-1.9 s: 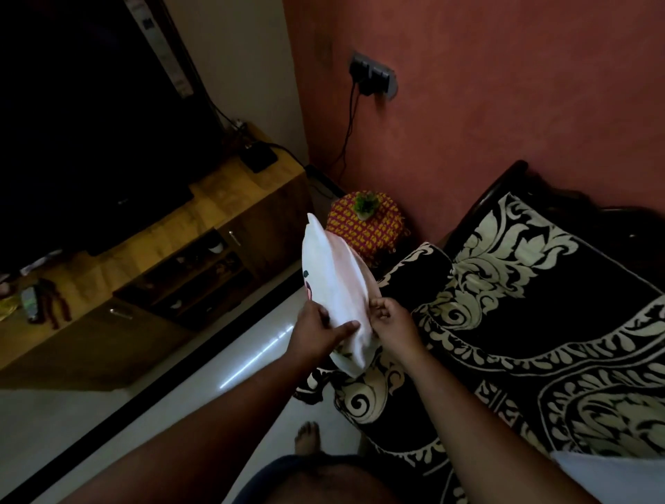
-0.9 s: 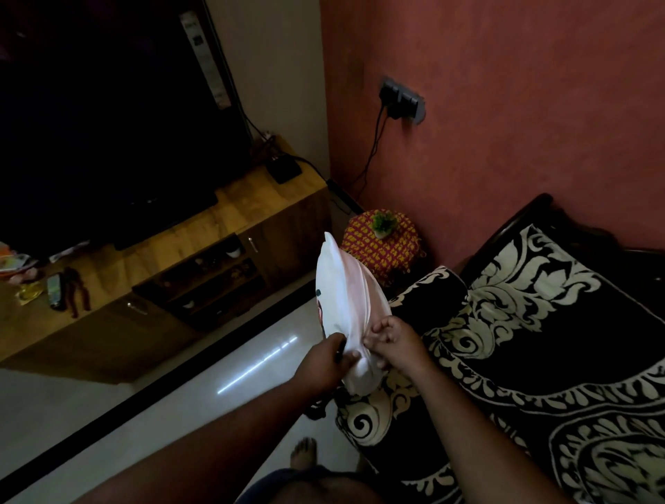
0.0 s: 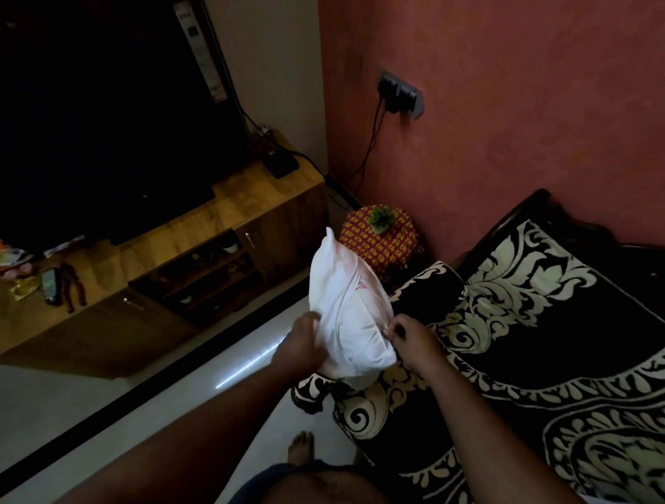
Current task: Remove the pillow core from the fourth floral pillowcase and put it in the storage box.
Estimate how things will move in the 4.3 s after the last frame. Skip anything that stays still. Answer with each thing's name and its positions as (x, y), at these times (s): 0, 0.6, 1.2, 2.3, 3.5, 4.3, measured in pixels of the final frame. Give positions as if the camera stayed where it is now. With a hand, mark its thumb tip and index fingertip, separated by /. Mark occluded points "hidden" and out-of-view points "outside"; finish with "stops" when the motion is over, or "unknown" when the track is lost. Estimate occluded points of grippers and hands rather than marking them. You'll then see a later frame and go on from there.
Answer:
floral pillowcase: (330, 301) (350, 289) (330, 324) (327, 341) (428, 322) (487, 421)
white pillow core: (362, 327) (380, 351) (371, 316) (349, 332) (526, 419) outside
left hand: (326, 350)/(321, 321) (355, 304)/(341, 298) (308, 293)/(301, 289) (332, 286)/(327, 295) (396, 239)/(383, 248) (494, 266)/(465, 274)
right hand: (384, 331)/(393, 337) (363, 324)/(375, 304) (387, 332)/(394, 314) (361, 331)/(370, 315) (559, 387)/(581, 370) outside

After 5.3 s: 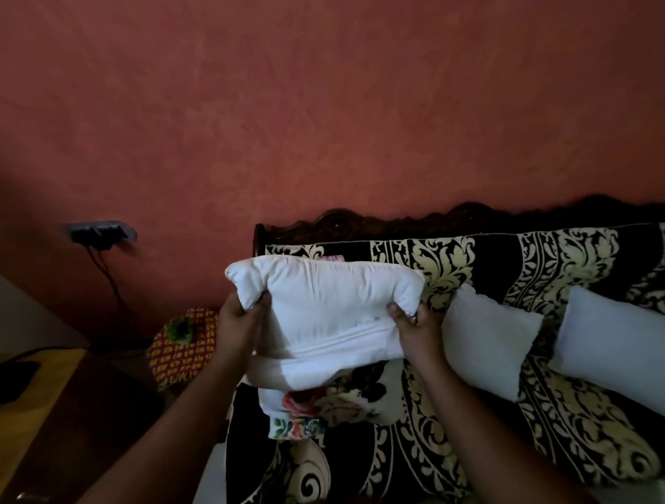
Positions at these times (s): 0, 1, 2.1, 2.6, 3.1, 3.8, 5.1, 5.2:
floral pillowcase: (327, 393) (386, 360) (379, 365) (402, 331) (416, 329) (443, 364) outside outside
white pillow core: (327, 303) (320, 333) (339, 311) (340, 324) (367, 352) (336, 334) (462, 350) (462, 350)
left hand: (269, 296)/(264, 296) (327, 263)/(327, 274) (288, 251)/(296, 257) (314, 267)/(299, 246) (387, 329)/(366, 296) (337, 312)/(331, 291) outside outside
right hand: (388, 304)/(396, 304) (428, 309)/(429, 323) (400, 321)/(414, 292) (430, 284)/(421, 290) (440, 278)/(433, 285) (460, 334)/(470, 345) outside outside

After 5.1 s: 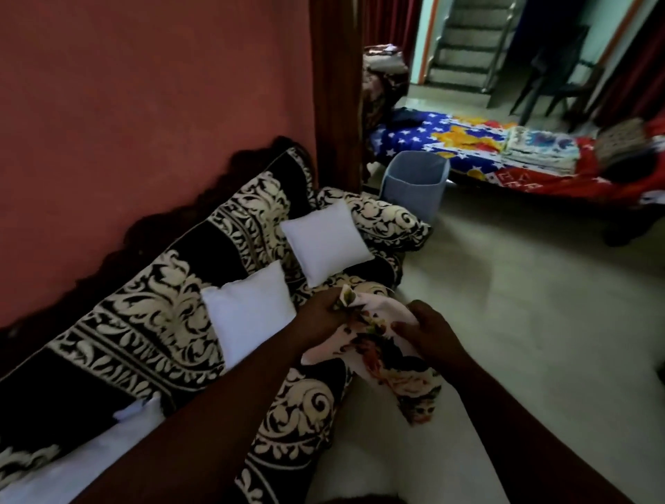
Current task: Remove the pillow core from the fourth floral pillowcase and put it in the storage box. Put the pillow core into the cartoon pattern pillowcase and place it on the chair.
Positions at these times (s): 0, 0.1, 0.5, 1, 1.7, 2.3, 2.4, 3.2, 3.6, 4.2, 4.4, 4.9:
floral pillowcase: (379, 348) (409, 334) (467, 292) (488, 218) (536, 169) (513, 130) (510, 126) (481, 109) (456, 113) (436, 123) (416, 215) (416, 215)
left hand: (355, 314)/(361, 300) (389, 306)/(398, 292) (455, 274)/(444, 247) (439, 198)/(436, 200) (504, 134)/(499, 136) (521, 113)/(524, 107) (515, 110)/(515, 102) (484, 97)/(481, 91) (451, 106)/(447, 105) (434, 119)/(426, 122) (440, 111)/(431, 116) (482, 88)/(473, 91)
right hand: (393, 325)/(398, 318) (417, 317)/(425, 291) (497, 256)/(490, 248) (559, 198)/(553, 204) (601, 149)/(602, 154) (528, 100)/(523, 101) (520, 99)/(515, 99) (486, 101)/(485, 102) (460, 107)/(458, 108) (441, 117)/(437, 120) (448, 114)/(441, 115) (487, 93)/(485, 96)

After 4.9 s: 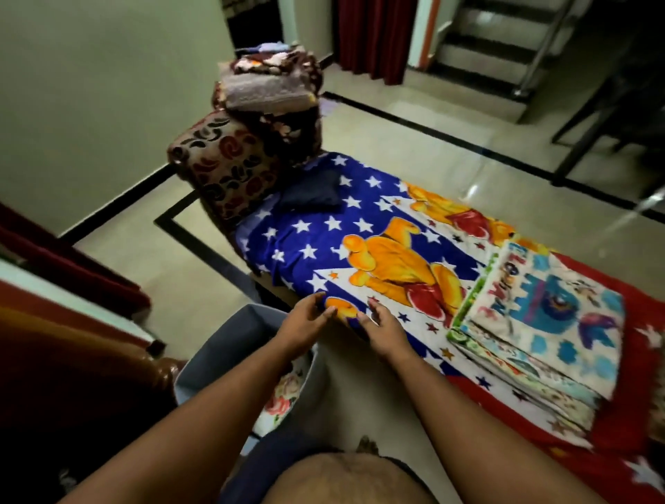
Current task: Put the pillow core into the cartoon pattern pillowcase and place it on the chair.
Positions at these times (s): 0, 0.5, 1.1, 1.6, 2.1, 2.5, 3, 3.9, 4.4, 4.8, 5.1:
cartoon elephant pillowcase: (551, 312) (551, 312) (551, 312) (551, 312) (549, 307) (587, 284) (643, 290) outside hidden hidden hidden
left hand: (335, 308)/(325, 292) (448, 278)/(440, 267) (517, 281)/(507, 272) (590, 322)/(569, 313) (582, 339)/(565, 330) (623, 331)/(625, 305) outside outside unknown
right hand: (358, 312)/(367, 300) (473, 298)/(486, 295) (560, 323)/(567, 328) (605, 370)/(608, 379) (600, 380)/(603, 393) (639, 315)/(626, 320) outside outside unknown

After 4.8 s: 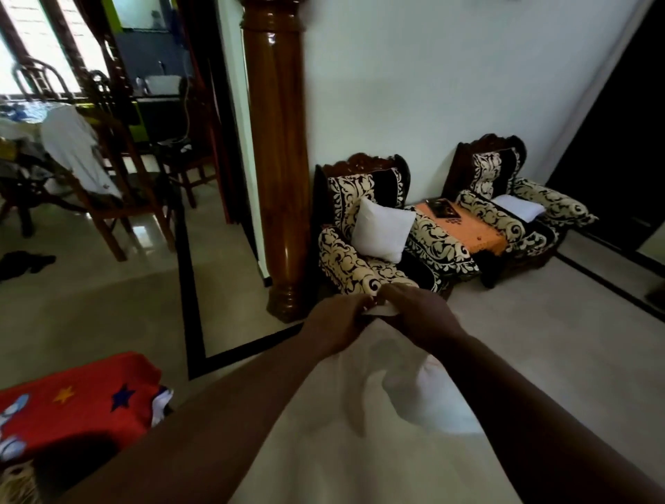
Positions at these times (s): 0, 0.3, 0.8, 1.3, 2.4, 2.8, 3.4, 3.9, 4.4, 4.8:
cartoon elephant pillowcase: (384, 379) (386, 338) (434, 293) (464, 289) (429, 247) (423, 236) (421, 227) (402, 229) (386, 245) (382, 247)
left hand: (376, 313)/(375, 300) (369, 277)/(371, 277) (434, 240)/(427, 236) (441, 248)/(429, 211) (389, 210)/(381, 215) (384, 204)/(376, 217) (384, 206)/(382, 215) (376, 205)/(376, 213) (376, 213)/(375, 219) (377, 214)/(381, 219)
right hand: (378, 319)/(376, 302) (431, 310)/(446, 293) (444, 277)/(451, 256) (482, 255)/(474, 249) (482, 255)/(485, 256) (463, 235)/(468, 237) (450, 215)/(452, 221) (420, 214)/(420, 217) (392, 215)/(390, 203) (391, 227)/(387, 215)

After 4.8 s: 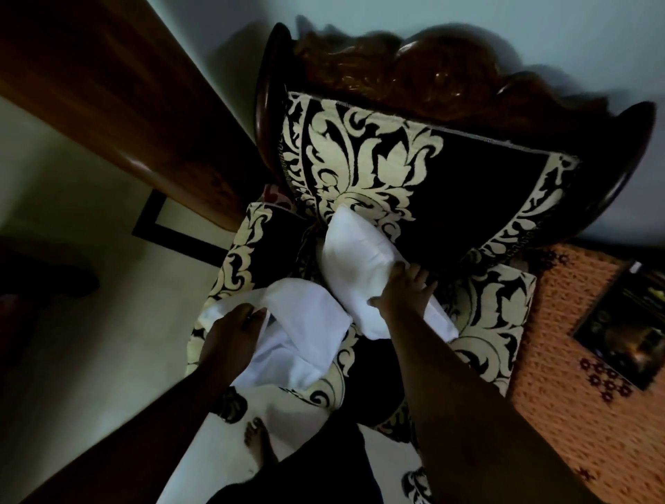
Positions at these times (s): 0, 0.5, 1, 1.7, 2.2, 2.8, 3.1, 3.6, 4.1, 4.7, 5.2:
cartoon elephant pillowcase: (291, 335) (271, 368) (206, 407) (198, 471) outside outside outside (294, 488) outside (220, 502) outside
white pillow core: (369, 272) (380, 304) (356, 412) outside (387, 487) outside outside outside outside outside outside
left hand: (260, 310)/(255, 328) (234, 329)/(233, 337) (172, 313)/(178, 312) (179, 362)/(202, 338) outside outside/(272, 429) outside/(328, 473) outside/(324, 454) outside outside outside
right hand: (369, 304)/(404, 265) (384, 329)/(420, 284) outside outside outside outside outside outside outside outside outside

